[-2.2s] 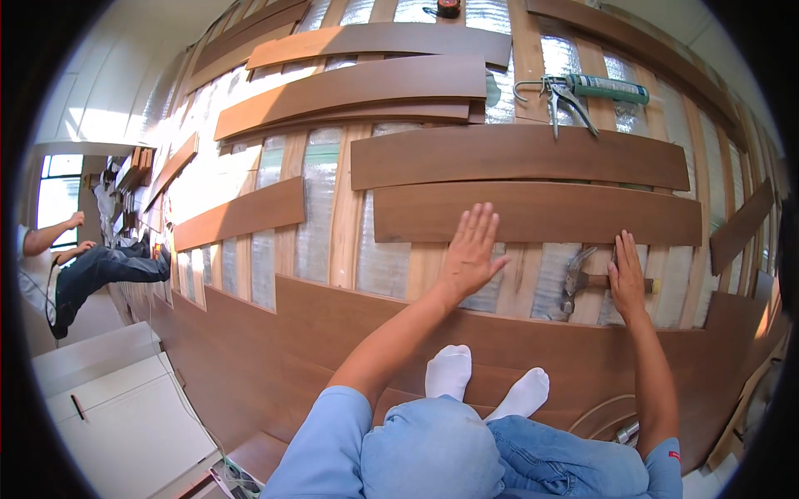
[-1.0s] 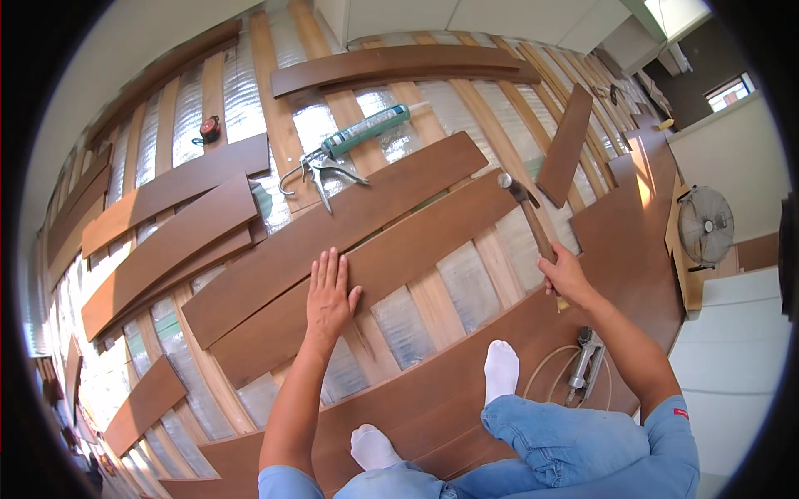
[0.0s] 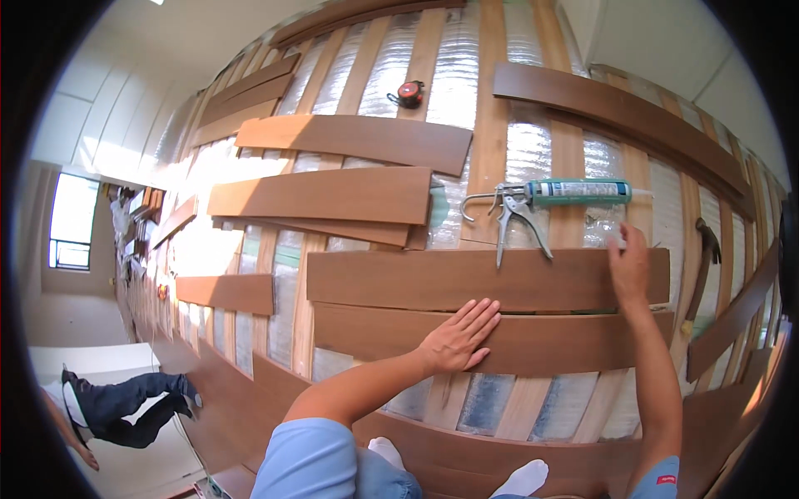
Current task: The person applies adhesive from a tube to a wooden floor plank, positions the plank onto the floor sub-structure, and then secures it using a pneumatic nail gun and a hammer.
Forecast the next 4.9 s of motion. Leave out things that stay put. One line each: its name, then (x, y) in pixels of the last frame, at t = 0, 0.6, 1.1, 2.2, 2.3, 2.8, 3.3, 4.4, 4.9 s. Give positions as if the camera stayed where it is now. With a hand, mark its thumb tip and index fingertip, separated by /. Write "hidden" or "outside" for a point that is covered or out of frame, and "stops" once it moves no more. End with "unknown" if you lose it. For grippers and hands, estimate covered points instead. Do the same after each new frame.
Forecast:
caulking gun with teal adhesive tube: (549, 195) (575, 184) (724, 257) (471, 431) (470, 431) (463, 435) (608, 468) hidden (702, 479)
left hand: (489, 347)/(498, 311) (500, 339)/(511, 309) (513, 350)/(520, 319) (402, 415)/(423, 404) (401, 414)/(422, 404) (434, 457)/(437, 447) (428, 455)/(427, 456) (412, 444)/(414, 440) (409, 441)/(411, 436)
right hand: (616, 241)/(629, 226) (531, 210)/(574, 168) (708, 448)/(749, 364) (502, 488)/(503, 449) (499, 486)/(501, 447) (485, 489)/(498, 460) outside/(637, 485) unknown

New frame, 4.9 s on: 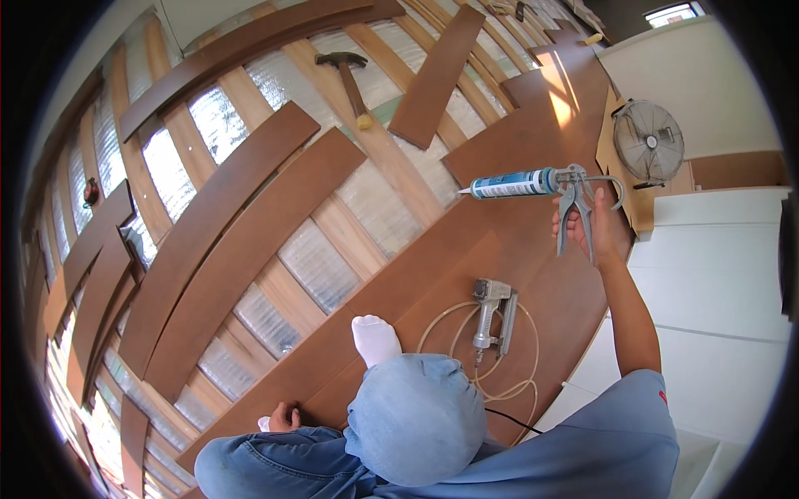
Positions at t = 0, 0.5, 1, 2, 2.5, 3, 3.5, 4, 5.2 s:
caulking gun with teal adhesive tube: (537, 183) (528, 181) (529, 182) (549, 211) (498, 169) (525, 188) (516, 200) stops
brown wooden floor plank: (243, 247) (243, 247) (243, 247) (243, 247) (243, 247) (261, 253) (297, 279) (338, 276) (334, 301)
left hand: (295, 410)/(292, 405) (295, 410)/(293, 404) (295, 411)/(292, 404) (284, 405)/(285, 399) (210, 327)/(197, 302) (218, 299)/(198, 279) (248, 319)/(228, 298) (302, 310)/(286, 281) (229, 377)/(206, 386)
right hand: (603, 184)/(559, 200) (565, 208)/(544, 205) (560, 214)/(545, 208) (600, 239)/(564, 235) (503, 226)/(511, 197) (507, 220)/(522, 206) (504, 234)/(519, 216) (397, 231)/(396, 209) (382, 211)/(381, 207)

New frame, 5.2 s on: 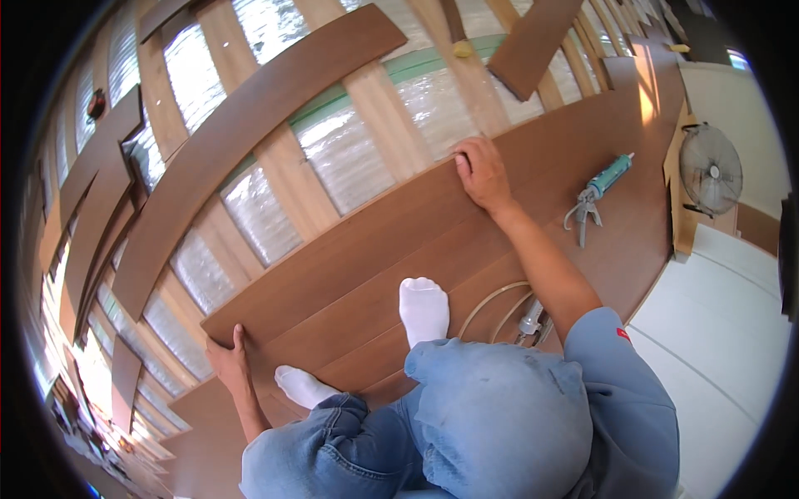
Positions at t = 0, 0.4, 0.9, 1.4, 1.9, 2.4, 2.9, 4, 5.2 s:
brown wooden floor plank: (368, 243) (349, 253) (346, 256) (364, 246) (382, 223) (388, 221) (365, 227) (380, 219) (322, 255)
left hand: (237, 327)/(209, 334) (241, 331)/(201, 320) (234, 345)/(206, 316) (244, 364)/(202, 322) (238, 368)/(200, 320) (235, 366)/(200, 320) (237, 366)/(197, 319) (240, 367)/(198, 323) (260, 369)/(245, 353)
right hand: (461, 156)/(461, 150) (456, 155)/(455, 148) (462, 156)/(458, 144) (450, 176)/(450, 145) unknown

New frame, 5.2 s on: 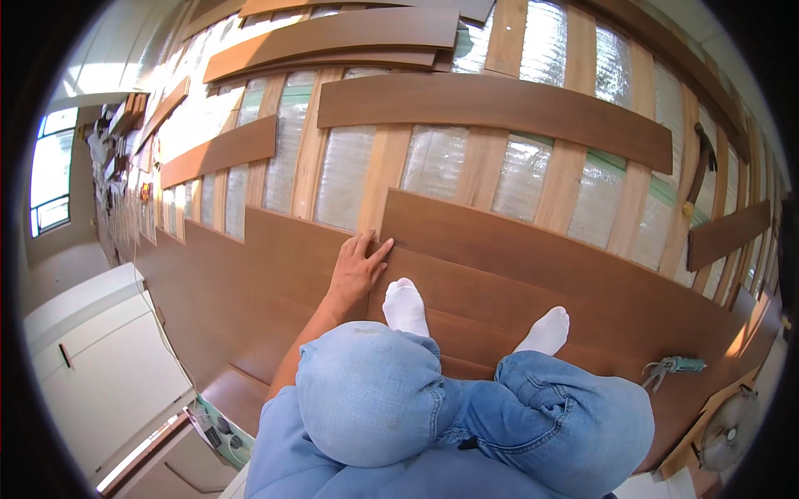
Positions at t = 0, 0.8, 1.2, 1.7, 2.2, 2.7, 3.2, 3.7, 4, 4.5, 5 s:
silver pneumatic nail gun: hidden (679, 328) (415, 197) (338, 218) (324, 224) (336, 201) (365, 167) (443, 196) (453, 196) (476, 196) (539, 214)
left hand: (382, 264)/(392, 242) (262, 250)/(250, 244) (261, 257)/(250, 251) unknown
right hand: (582, 380)/(582, 378) (681, 354)/(683, 341) (478, 200)/(496, 197) (385, 212)/(391, 210) (370, 217)/(378, 219) (381, 192)/(388, 191) (415, 172)/(423, 175) (487, 199)/(481, 203) (490, 203)/(485, 209) (502, 206)/(497, 212) (555, 223)/(550, 228)

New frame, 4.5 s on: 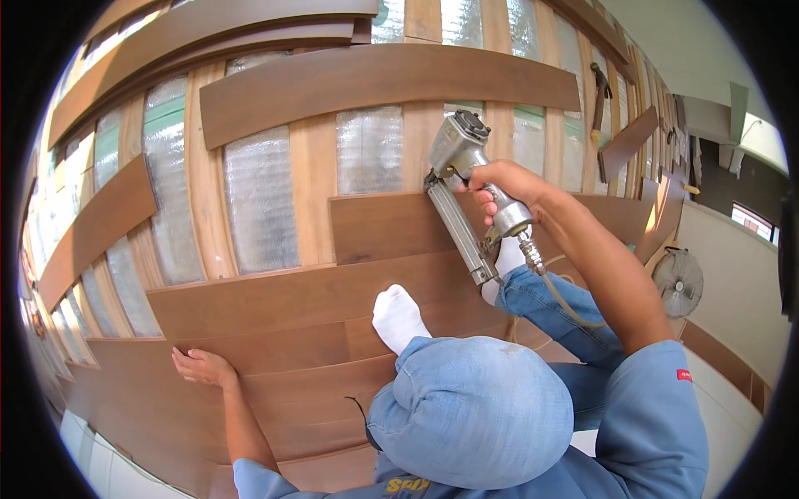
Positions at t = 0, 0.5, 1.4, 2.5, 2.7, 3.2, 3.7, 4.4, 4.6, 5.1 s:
silver pneumatic nail gun: (472, 187) (519, 187) (555, 188) (601, 191) (604, 190) (625, 192) (624, 194) (627, 193) (644, 201) (658, 205)
left hand: (188, 352)/(174, 347) (186, 352)/(171, 347) (390, 173)/(389, 156) (353, 175)/(350, 163) (346, 177)/(343, 165) (338, 180)/(335, 166) (334, 179)/(330, 166) (335, 181)/(329, 168) (339, 178)/(334, 166) (341, 178)/(335, 167)
right hand: (474, 185)/(465, 191) (517, 186)/(508, 190) (542, 185)/(538, 193) (587, 190)/(583, 194) (591, 192)/(587, 195) (615, 195)/(615, 198) (615, 194)/(609, 197) (620, 198)/(618, 200) (641, 208)/(636, 209) (660, 221)/(647, 208)

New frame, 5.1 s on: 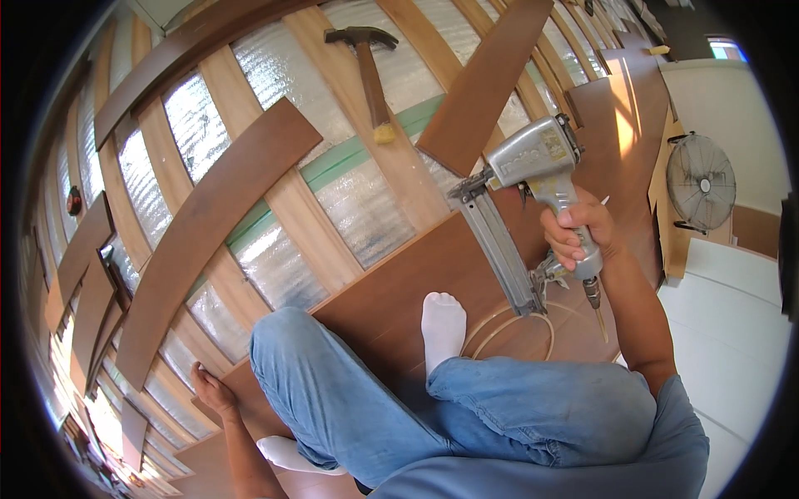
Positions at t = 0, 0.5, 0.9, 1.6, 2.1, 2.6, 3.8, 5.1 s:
silver pneumatic nail gun: (531, 200) (600, 242) (583, 314) (572, 320) stops
left hand: (199, 370)/(196, 361) (196, 366)/(192, 359) (210, 321)/(204, 311) (456, 216)/(460, 200) (457, 213)/(468, 195) (473, 235)/(483, 204) (439, 329)/(449, 289) (444, 211)/(437, 192)
right hand: (569, 216)/(530, 201) (577, 272)/(609, 247) (563, 325)/(589, 317) (553, 331)/(579, 327) (554, 332)/(580, 326) (553, 332)/(578, 327) (455, 311)/(460, 279) (500, 197)/(513, 179)

